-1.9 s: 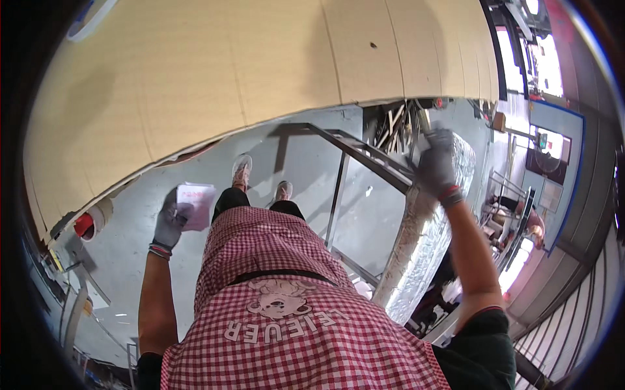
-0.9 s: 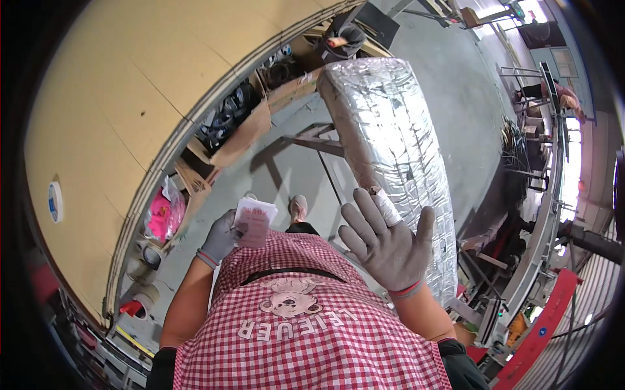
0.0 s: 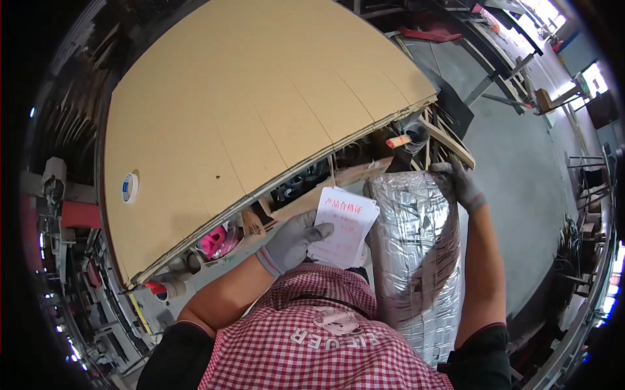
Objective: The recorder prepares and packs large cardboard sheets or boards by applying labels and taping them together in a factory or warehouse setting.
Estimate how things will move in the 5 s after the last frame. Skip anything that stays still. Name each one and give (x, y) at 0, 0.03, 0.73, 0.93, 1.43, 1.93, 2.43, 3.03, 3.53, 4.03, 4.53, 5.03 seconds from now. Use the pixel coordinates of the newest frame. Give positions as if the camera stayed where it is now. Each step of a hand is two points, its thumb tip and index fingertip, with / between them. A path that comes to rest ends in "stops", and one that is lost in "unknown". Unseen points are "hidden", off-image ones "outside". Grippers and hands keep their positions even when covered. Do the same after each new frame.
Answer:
stack of white certificate labels: (343, 227) (345, 224) (383, 227) (382, 196) (368, 124) (411, 107) (425, 118) (414, 121) (417, 152) (385, 152) (375, 169) (355, 172)
foil-padded metal stand: (418, 258) (418, 258) (474, 285) stops
white label with red print: hidden hidden hidden hidden hidden hidden hidden hidden (385, 89) (370, 82) stops
white label with red print: hidden hidden hidden hidden hidden hidden hidden hidden hidden hidden (333, 122) (284, 122)
left hand: (329, 230)/(342, 219) (334, 226)/(346, 218) (379, 228)/(388, 220) (376, 192)/(384, 185) (358, 123)/(368, 130) (386, 60)/(381, 54) (413, 90)/(408, 79) (393, 98)/(393, 81) (377, 93)/(376, 74) (321, 82)/(321, 69) (316, 113)/(313, 103) (328, 139)/(323, 116)
right hand: (449, 163)/(439, 160) (446, 157)/(437, 156) (497, 235)/(489, 246) (563, 326)/(472, 337) (373, 126)/(376, 100) (405, 92)/(398, 95) (416, 104)/(409, 102) (407, 105)/(401, 108) (410, 140)/(403, 142) (386, 147)/(378, 144) (375, 159)/(379, 160) (356, 162)/(367, 163)

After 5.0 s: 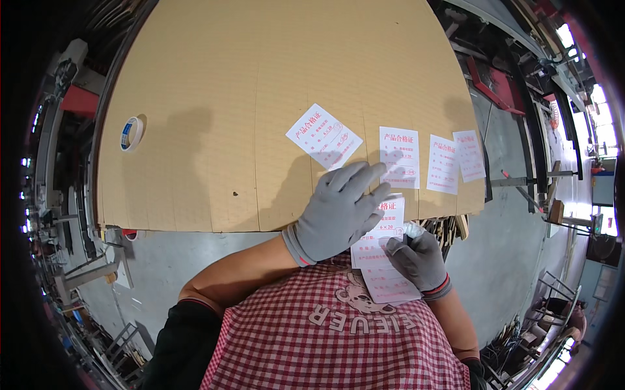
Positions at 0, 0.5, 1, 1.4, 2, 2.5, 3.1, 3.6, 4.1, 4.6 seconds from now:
stack of white certificate labels: (381, 252) (371, 257) (350, 259) (307, 266) (258, 292) (241, 279) (220, 282) (219, 281) (196, 281) (146, 268)
white label with red print: hidden hidden hidden (272, 209) (240, 168) stops
white label with red print: hidden hidden hidden hidden (233, 200) (198, 170) stops
left hand: (378, 214)/(387, 189) (283, 144)/(281, 119) (331, 212)/(335, 187) (265, 194)/(259, 181) (217, 191)/(231, 163) (199, 241)/(204, 219) (187, 253)/(194, 232) (128, 186)/(118, 168) (121, 185)/(119, 161) (113, 233)/(120, 221)
right hand: (388, 243)/(397, 251) (372, 252)/(372, 246) (354, 254)/(355, 251) (308, 258)/(311, 260) (252, 278)/(255, 257) (232, 261)/(233, 264) (210, 267)/(205, 256) (203, 270)/(208, 266) (178, 284)/(185, 256) (133, 255)/(134, 252)

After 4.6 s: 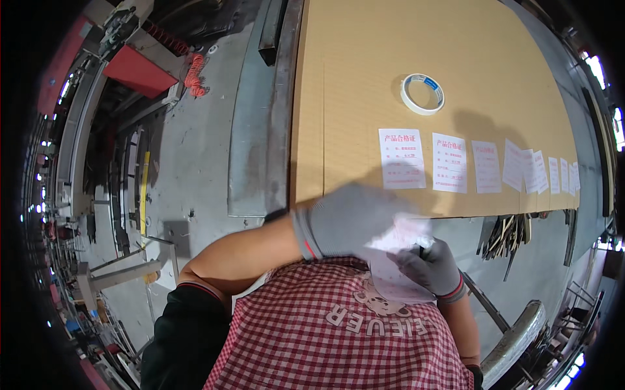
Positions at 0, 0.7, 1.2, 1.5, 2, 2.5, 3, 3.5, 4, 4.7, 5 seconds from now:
stack of white certificate labels: (398, 276) (393, 275) (389, 278) (394, 280) (396, 276) (237, 113) (254, 130) stops
red-handled knife: hidden hidden hidden hidden hidden (269, 221) (269, 221) (286, 219) (242, 226) (362, 251) (363, 240)
white label with red print: (398, 234) (339, 157) (348, 160) (347, 149) (318, 150) (309, 157) stops
left hand: (390, 229)/(405, 209) (332, 144)/(340, 128) (345, 146)/(353, 128) (341, 137)/(348, 121) (311, 125)/(316, 99) (222, 118)/(237, 114) (247, 228)/(255, 215) (287, 223)/(282, 216) (241, 294)/(246, 297) (378, 130)/(386, 99) (376, 131)/(383, 99)
right hand: (401, 260)/(398, 255) (393, 255)/(396, 243) (394, 260)/(396, 247) (397, 263)/(401, 250) (397, 258)/(399, 247) (418, 224)/(420, 198) (367, 237)/(370, 211) (343, 284)/(344, 269) (259, 270)/(249, 247) (353, 287)/(375, 257) (354, 278)/(377, 249)

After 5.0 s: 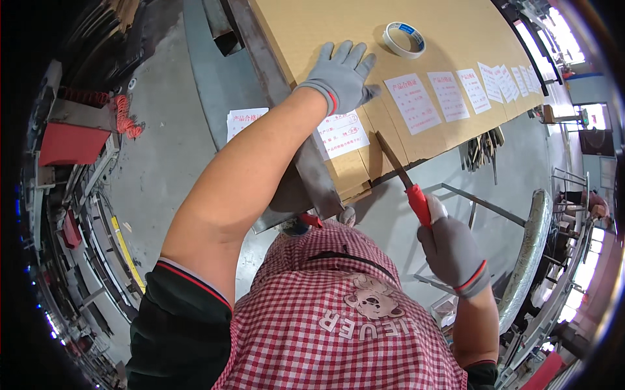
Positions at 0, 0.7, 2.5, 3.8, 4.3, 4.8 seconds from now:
red-handled knife: (414, 192) (399, 177) (354, 53) (382, 194) (385, 221) (390, 214)
left hand: (374, 86)/(368, 53) (380, 94)/(370, 49) (349, 96)/(347, 84) (375, 114)/(371, 66) (355, 103)/(361, 61) (352, 106)/(358, 59)
right hand: (425, 230)/(431, 194) (406, 201)/(414, 190) (362, 64)/(373, 74) (385, 210)/(388, 203) (377, 235)/(386, 227) (389, 234)/(398, 222)

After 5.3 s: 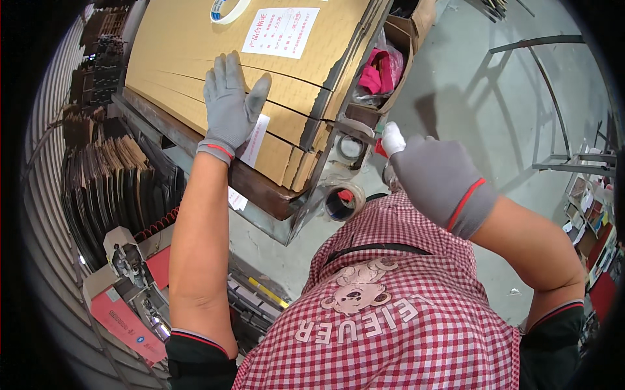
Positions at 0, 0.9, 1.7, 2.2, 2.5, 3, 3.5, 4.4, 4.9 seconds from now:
red-handled knife: (381, 147) (349, 142) (375, 149) (364, 142) (370, 144) (349, 130) (355, 132) (377, 148) (487, 213)
left hand: (267, 87)/(230, 55) (273, 98)/(231, 56) unknown
right hand: (415, 167)/(410, 151) (373, 166)/(372, 151) (400, 173)/(401, 157) (396, 168)/(395, 154) (386, 166)/(392, 159) (369, 150)/(379, 148) (374, 155)/(385, 152) (399, 162)/(395, 154) (485, 225)/(486, 215)

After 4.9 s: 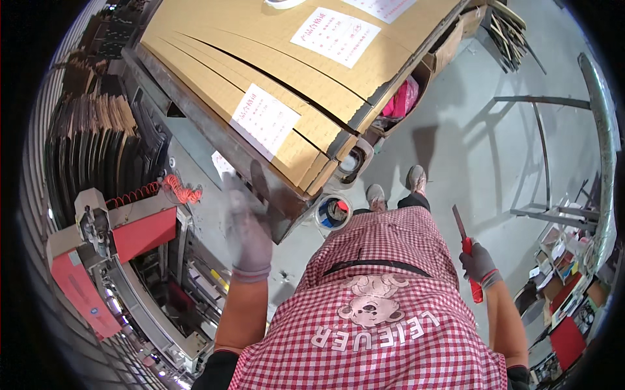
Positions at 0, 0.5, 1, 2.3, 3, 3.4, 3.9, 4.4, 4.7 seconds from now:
foil-padded metal stand: (605, 161) (605, 161) (605, 161) (598, 177) (548, 184) (513, 224) (481, 227) stops
red-handled knife: (467, 246) (467, 231) (467, 223) hidden hidden hidden hidden hidden hidden
roll of white tape: (285, 3) (285, 3) (285, 3) (285, 3) (285, 3) (285, 3) (285, 3) (285, 3) outside
left hand: (233, 197)/(222, 174) (282, 145)/(244, 127) (297, 147)/(261, 129) (317, 255)/(327, 244) (453, 167)/(444, 142) (424, 206)/(418, 181) (394, 202)/(362, 177) (324, 136)/(273, 109) outside
right hand: (463, 256)/(465, 247) (462, 243)/(463, 232) (463, 235)/(465, 224) (526, 192)/(529, 186) (506, 174)/(512, 161) (456, 245)/(463, 230) (524, 197)/(519, 172) (447, 141)/(433, 120) (386, 134)/(380, 129)

